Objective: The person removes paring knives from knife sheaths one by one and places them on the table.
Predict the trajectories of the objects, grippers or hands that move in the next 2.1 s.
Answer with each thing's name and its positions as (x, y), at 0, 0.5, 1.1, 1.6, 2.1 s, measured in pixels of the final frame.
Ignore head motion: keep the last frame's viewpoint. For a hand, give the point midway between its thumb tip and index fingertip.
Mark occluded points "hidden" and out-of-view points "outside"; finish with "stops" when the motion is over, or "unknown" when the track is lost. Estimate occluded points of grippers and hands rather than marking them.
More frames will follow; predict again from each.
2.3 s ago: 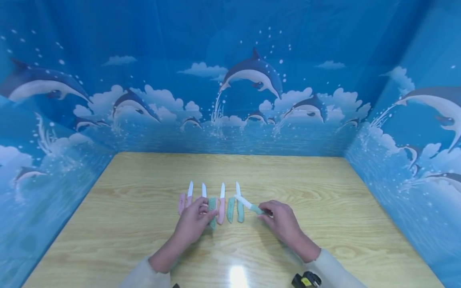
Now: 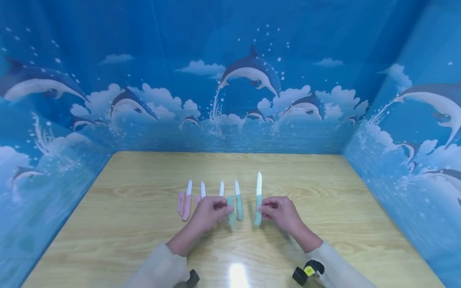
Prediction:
green knife sheath: (230, 210) (247, 200) (251, 201) (251, 204) (252, 208)
left hand: (231, 209) (245, 193) (248, 193) (249, 200) (250, 200)
right hand: (257, 208) (261, 199) (258, 199) stops

